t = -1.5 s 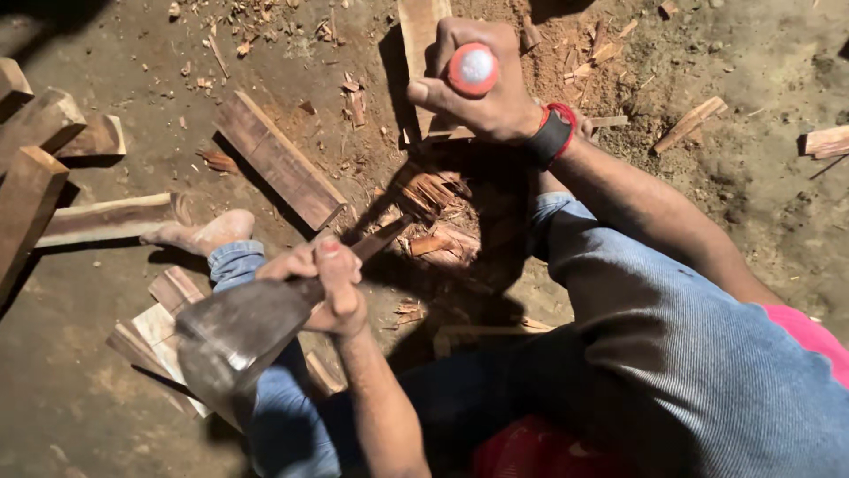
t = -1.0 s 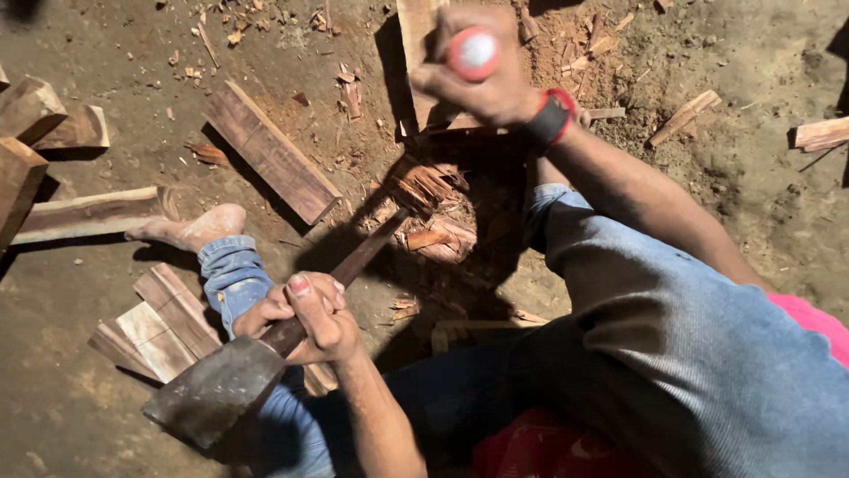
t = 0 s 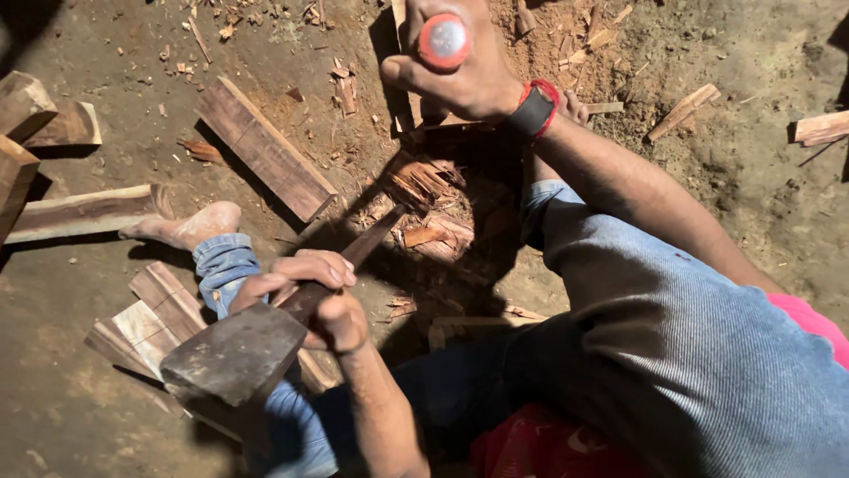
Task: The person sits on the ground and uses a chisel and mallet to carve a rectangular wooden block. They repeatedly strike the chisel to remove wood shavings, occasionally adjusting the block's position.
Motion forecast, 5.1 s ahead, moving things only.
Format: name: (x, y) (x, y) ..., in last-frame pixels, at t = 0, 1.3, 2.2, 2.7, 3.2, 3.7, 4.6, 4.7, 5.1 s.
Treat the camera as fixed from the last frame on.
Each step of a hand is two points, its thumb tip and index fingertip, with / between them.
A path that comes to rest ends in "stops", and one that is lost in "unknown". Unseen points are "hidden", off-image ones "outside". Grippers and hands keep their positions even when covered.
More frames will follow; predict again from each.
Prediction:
steel adze-hammer with dark wooden handle: (259, 339) (322, 142) (275, 277) (281, 320) (283, 327) (285, 319) (261, 161) (121, 210) (289, 152)
chisel with red-capped handle: (443, 44) (447, 113) outside (381, 48) (386, 49) (384, 58) (427, 114) (425, 113) (438, 110)
left hand: (320, 314)/(259, 288) (415, 193)/(381, 150) (372, 269)/(319, 201) (344, 315)/(277, 234) (359, 322)/(295, 252) (363, 238)/(295, 244) (356, 206)/(337, 188) (315, 231)/(304, 219) (369, 193)/(356, 204)
right hand: (393, 70)/(432, 58) (396, 117)/(402, 87) (386, 39)/(409, 34) (334, 80)/(373, 64) (341, 82)/(386, 63) (343, 88)/(382, 72) (398, 142)/(421, 115) (394, 143)/(423, 114) (420, 131)/(417, 87)

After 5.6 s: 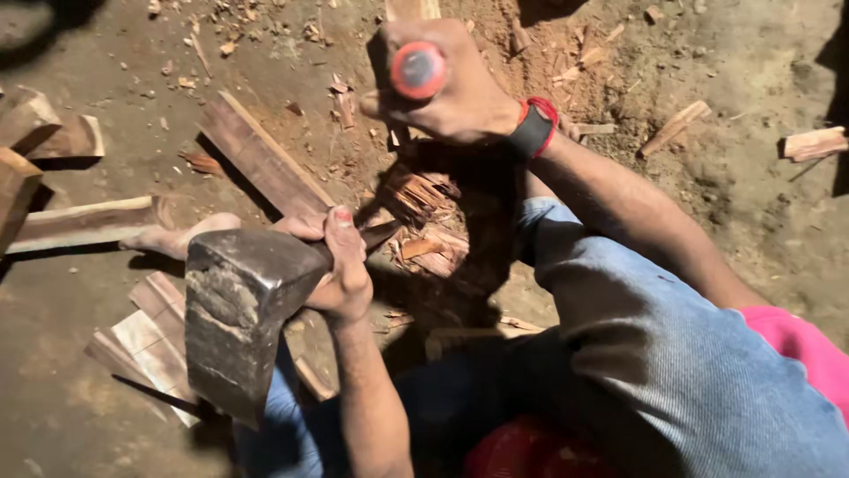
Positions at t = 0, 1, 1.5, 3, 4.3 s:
steel adze-hammer with dark wooden handle: (255, 305) (155, 349) (109, 237) (258, 320) (272, 223)
chisel with red-capped handle: (418, 72) (427, 112) (429, 125) (423, 94) (422, 29)
left hand: (344, 220)/(314, 230) (292, 229)/(246, 213) (328, 233)/(290, 226) (349, 245)/(322, 254) (388, 217)/(370, 205)
right hand: (380, 105)/(418, 89) (396, 140)/(423, 111) (417, 153)/(414, 111) (402, 127)/(415, 96) (383, 80)/(405, 52)

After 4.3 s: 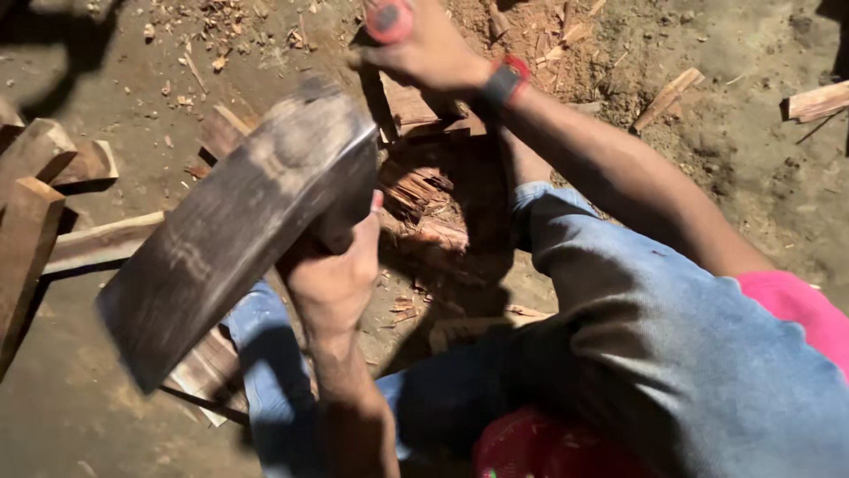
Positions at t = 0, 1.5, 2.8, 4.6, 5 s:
steel adze-hammer with dark wooden handle: (252, 226) (232, 221) (349, 200) (250, 293) (276, 300)
chisel with red-capped handle: (389, 23) (445, 123) (432, 104) hidden (463, 12)
rectangular notched wooden block: (471, 126) (471, 126) (471, 126) (471, 126) (486, 100)
left hand: (366, 212)/(348, 202) (373, 208)/(356, 181) (393, 210)/(379, 202) (332, 210)/(306, 222) (347, 206)/(343, 234)
right hand: (356, 77)/(375, 48) (421, 155)/(412, 97) (414, 120)/(416, 107) (436, 36)/outside (451, 65)/(425, 51)

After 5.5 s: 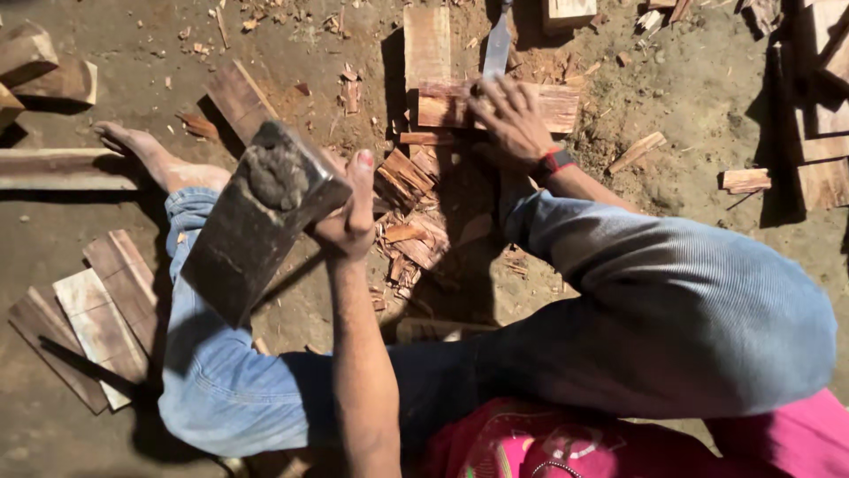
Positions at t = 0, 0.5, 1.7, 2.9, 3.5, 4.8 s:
steel adze-hammer with dark wooden handle: (268, 219) (263, 236) (392, 74) (438, 134) (439, 129) (405, 63)
rectangular notched wooden block: (497, 106) (496, 111) (496, 142) (498, 159) stops
small flat wood offcut: (428, 138) (425, 155) (443, 161) stops
left hand: (362, 160)/(356, 186) (345, 181)/(314, 181) (389, 172)/(391, 177) (445, 198)/(443, 206) (443, 182)/(441, 193) (436, 165)/(426, 167)
right hand: (473, 136)/(456, 85) (443, 177)/(424, 134) (488, 159)/(494, 120) (482, 190)/(488, 142) (483, 185)/(490, 139) (483, 187)/(495, 145)

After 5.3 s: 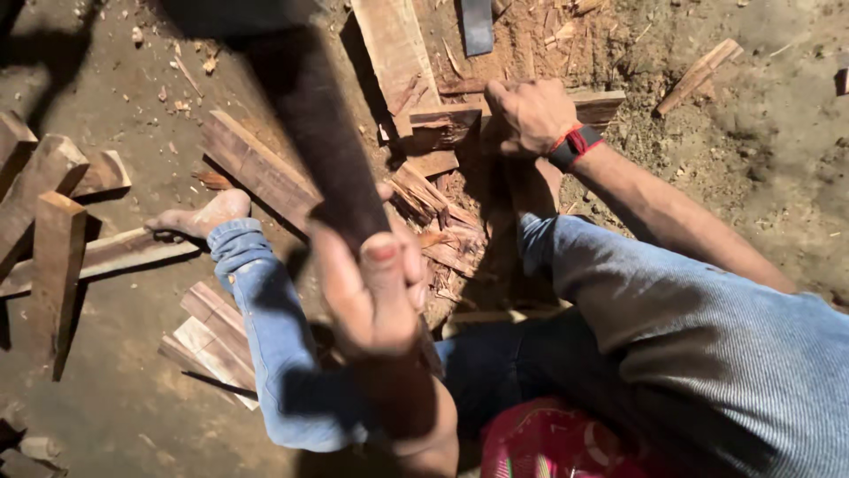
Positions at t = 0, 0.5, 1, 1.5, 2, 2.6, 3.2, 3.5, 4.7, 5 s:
steel adze-hammer with dark wooden handle: (308, 119) (336, 108) (391, 111) (412, 114) (427, 125) (421, 166) (407, 149) (319, 124) (425, 166) (408, 177)
left hand: (385, 242)/(386, 229) (389, 214)/(396, 209) (425, 212)/(422, 213) (426, 203)/(423, 212) (435, 192)/(432, 192) (429, 217)/(432, 221) (424, 216)/(424, 210) (386, 230)/(383, 212) (428, 209)/(428, 214) (424, 228)/(428, 236)

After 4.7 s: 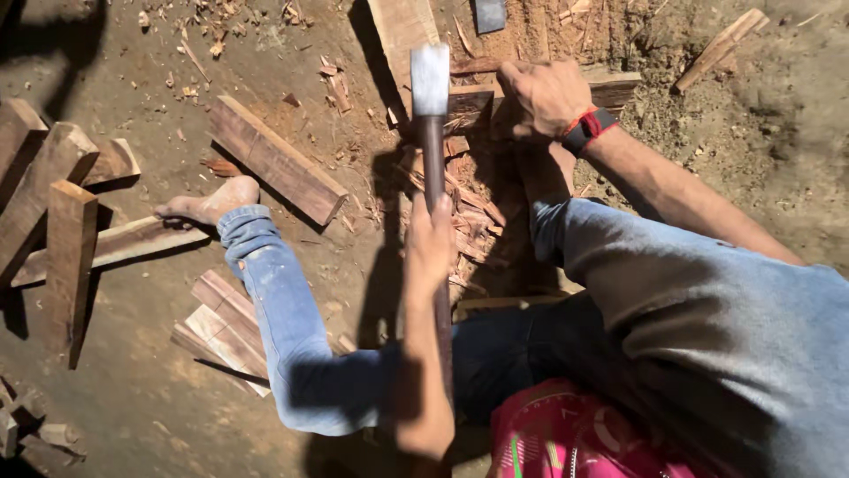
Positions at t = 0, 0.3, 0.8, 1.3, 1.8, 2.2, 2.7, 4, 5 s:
steel adze-hammer with dark wooden handle: (432, 149) (415, 161) (362, 147) (375, 118) (357, 125) (423, 135) (413, 120) (399, 121) (419, 152)
rectangular notched wooden block: (524, 101) (525, 102) (504, 102) (509, 100) (505, 100) stops
left hand: (436, 192)/(435, 198) (431, 213)/(436, 221) (393, 213)/(402, 218) (401, 188)/(409, 195) (395, 194)/(407, 194) (433, 185)/(441, 192) (429, 191)/(433, 193) (417, 194)/(428, 202) (436, 206)/(447, 211)
right hand: (519, 127)/(515, 76) (522, 121)/(518, 67) (504, 128)/(494, 62) (507, 116)/(498, 56) (509, 128)/(504, 67) stops

